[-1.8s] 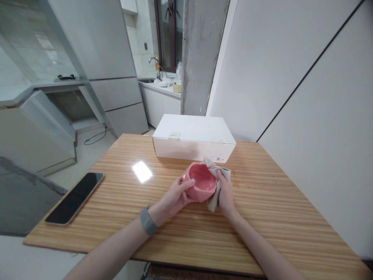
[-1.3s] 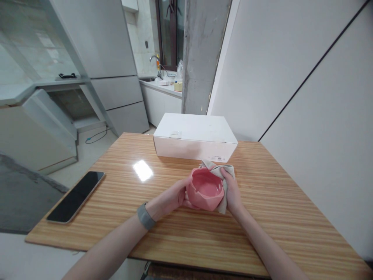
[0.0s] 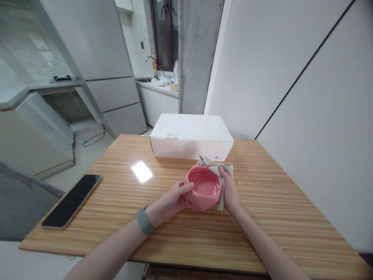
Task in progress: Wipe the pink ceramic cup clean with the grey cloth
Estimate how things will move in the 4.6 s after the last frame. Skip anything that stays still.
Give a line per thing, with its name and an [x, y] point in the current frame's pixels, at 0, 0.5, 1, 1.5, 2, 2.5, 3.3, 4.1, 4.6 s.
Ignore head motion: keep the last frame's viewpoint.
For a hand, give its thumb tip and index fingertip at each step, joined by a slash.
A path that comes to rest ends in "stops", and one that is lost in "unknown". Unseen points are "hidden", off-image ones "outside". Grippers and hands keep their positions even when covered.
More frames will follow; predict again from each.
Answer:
pink ceramic cup: [203, 187] [201, 182] [200, 186] [202, 185] [198, 182] [193, 177] [204, 179] [197, 179] [202, 178]
left hand: [194, 184]/[201, 183] [203, 195]/[197, 166] [185, 175]/[198, 173] [194, 183]/[198, 173] [190, 178]/[195, 171] [181, 167]/[191, 168] [187, 174]/[193, 173] [195, 183]/[187, 164] [191, 177]/[190, 163]
right hand: [218, 166]/[209, 165] [221, 167]/[214, 167] [225, 163]/[215, 159] [221, 167]/[210, 163] [221, 179]/[213, 171] [221, 173]/[212, 168] [225, 169]/[216, 163] [221, 171]/[210, 167] [222, 170]/[214, 164]

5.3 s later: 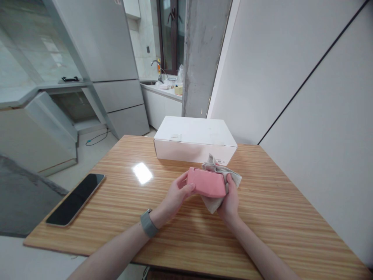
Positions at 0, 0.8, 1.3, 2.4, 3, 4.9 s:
left hand: [196, 183]/[199, 171] [192, 178]/[192, 168] [196, 185]/[197, 172] [203, 191]/[194, 165] [196, 182]/[192, 165] [191, 177]/[193, 170]

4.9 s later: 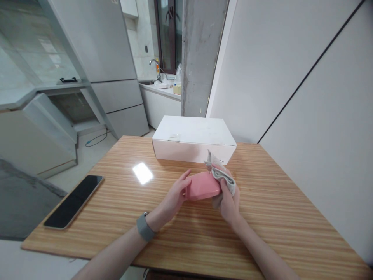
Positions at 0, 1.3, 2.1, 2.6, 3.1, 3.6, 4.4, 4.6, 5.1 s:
pink ceramic cup: [202, 186] [205, 195] [199, 195] [204, 194] [201, 193] [205, 193] [203, 194] [207, 192] [208, 196]
grey cloth: hidden [220, 174] [211, 177] [219, 174] [214, 180] [219, 175] [217, 179] [221, 173] [221, 174]
left hand: [190, 178]/[192, 170] [209, 212]/[199, 176] [202, 196]/[195, 171] [213, 218]/[199, 175] [204, 202]/[194, 169] [210, 214]/[197, 172] [204, 197]/[197, 170] [211, 218]/[197, 169] [213, 223]/[203, 175]

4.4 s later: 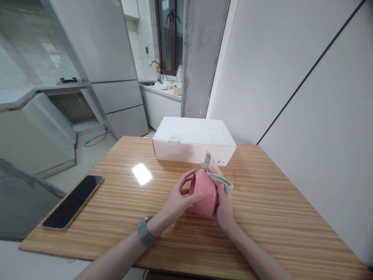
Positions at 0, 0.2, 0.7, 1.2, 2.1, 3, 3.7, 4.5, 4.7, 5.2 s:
left hand: [204, 197]/[197, 170] [212, 218]/[197, 169] [213, 223]/[203, 175] [207, 203]/[198, 171] [197, 188]/[202, 180] [202, 201]/[202, 176] [210, 217]/[201, 172] [199, 189]/[200, 179] [203, 200]/[202, 176] [203, 198]/[198, 171]
right hand: [220, 180]/[209, 169] [224, 172]/[213, 163] [225, 175]/[211, 165] [219, 180]/[208, 169] [219, 179]/[208, 168] [222, 178]/[211, 167] [221, 173]/[211, 165] [214, 184]/[205, 173] [218, 174]/[208, 166] [221, 176]/[210, 166]

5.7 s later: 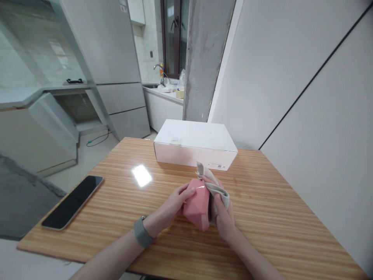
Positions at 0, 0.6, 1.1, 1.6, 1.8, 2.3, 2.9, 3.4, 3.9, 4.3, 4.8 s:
pink ceramic cup: [197, 204] [202, 200] [198, 201] [207, 201] [206, 200] [200, 204] [204, 200] [199, 204] [206, 200] [206, 200] [199, 201]
grey cloth: [219, 187] [219, 188] [215, 187] [219, 180] [217, 180] [215, 187] [219, 183] [215, 188] [220, 183] [220, 184] [217, 187]
left hand: [196, 189]/[203, 186] [198, 194]/[200, 184] [191, 184]/[200, 184] [205, 204]/[198, 182] [204, 203]/[194, 176] [195, 188]/[199, 185] [204, 208]/[199, 178] [197, 193]/[199, 181] [205, 216]/[198, 177] [205, 215]/[197, 174] [198, 197]/[200, 180]

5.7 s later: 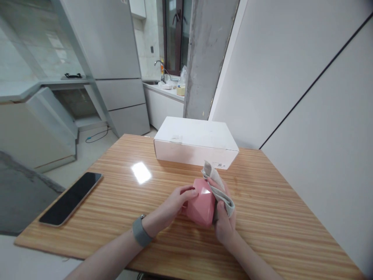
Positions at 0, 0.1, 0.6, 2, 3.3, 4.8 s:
pink ceramic cup: [201, 202] [202, 202] [207, 201] stops
grey cloth: [219, 193] [219, 191] [222, 183] [220, 180] stops
left hand: [199, 193]/[204, 189] [197, 190]/[203, 186] [205, 206]/[202, 180] [209, 214]/[199, 175] [209, 224]/[199, 174] [206, 211]/[198, 174]
right hand: [218, 198]/[207, 183] [218, 196]/[207, 181] [225, 182]/[215, 171] [222, 179]/[211, 169] stops

